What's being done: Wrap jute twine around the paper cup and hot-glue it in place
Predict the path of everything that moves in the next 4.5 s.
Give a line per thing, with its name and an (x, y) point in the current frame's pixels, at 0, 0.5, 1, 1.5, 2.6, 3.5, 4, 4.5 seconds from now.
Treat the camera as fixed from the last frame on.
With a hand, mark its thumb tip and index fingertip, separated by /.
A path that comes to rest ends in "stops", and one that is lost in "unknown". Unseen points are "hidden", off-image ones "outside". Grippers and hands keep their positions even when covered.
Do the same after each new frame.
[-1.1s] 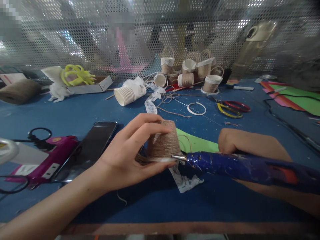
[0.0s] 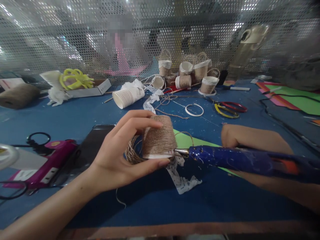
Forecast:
left hand: (165, 157)/(162, 128) (165, 157)/(162, 128) (166, 158)/(162, 129) (167, 159)/(163, 129) (166, 160)/(161, 127) (165, 160)/(161, 127) (166, 160)/(163, 128) (165, 163)/(162, 128)

